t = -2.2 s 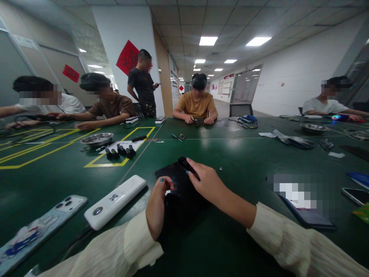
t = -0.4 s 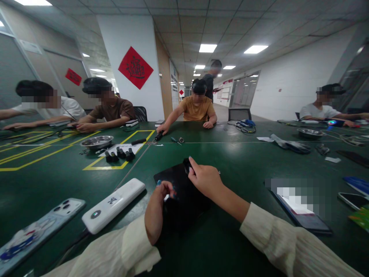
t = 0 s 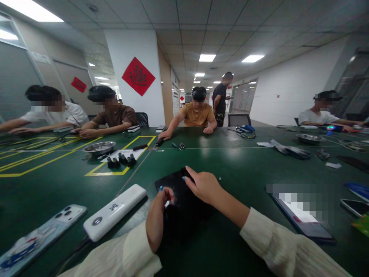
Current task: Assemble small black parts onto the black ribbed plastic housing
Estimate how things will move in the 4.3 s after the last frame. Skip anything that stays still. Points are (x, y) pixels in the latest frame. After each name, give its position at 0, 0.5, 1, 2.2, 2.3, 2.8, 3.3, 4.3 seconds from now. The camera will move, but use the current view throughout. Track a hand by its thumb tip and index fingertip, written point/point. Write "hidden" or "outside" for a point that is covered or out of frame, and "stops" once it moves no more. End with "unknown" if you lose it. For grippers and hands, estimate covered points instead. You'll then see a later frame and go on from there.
black ribbed plastic housing: (183, 202) (183, 202) (183, 202) (183, 202) (183, 202) (183, 202) (194, 189) (198, 184)
small black plastic bracket: (187, 175) (189, 177) (189, 177) (189, 177) (189, 177) (189, 177) (202, 172) (212, 187)
small metal screw: hidden hidden hidden hidden hidden (174, 198) (169, 191) (187, 183)
left hand: (165, 188)/(174, 200) (172, 191)/(175, 200) (172, 192)/(175, 202) unknown
right hand: (187, 177)/(187, 167) (218, 175)/(224, 180) (218, 174)/(223, 181) (179, 203)/(181, 199) (180, 204)/(181, 199) (184, 183)/(184, 165) (205, 166)/(204, 158) (213, 182)/(211, 179)

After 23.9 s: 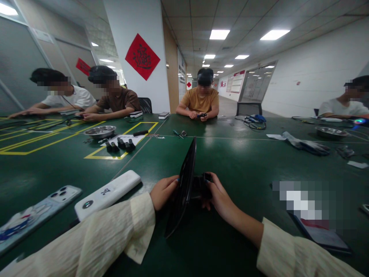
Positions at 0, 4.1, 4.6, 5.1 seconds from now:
left hand: (179, 180)/(180, 189) (178, 182)/(174, 194) unknown

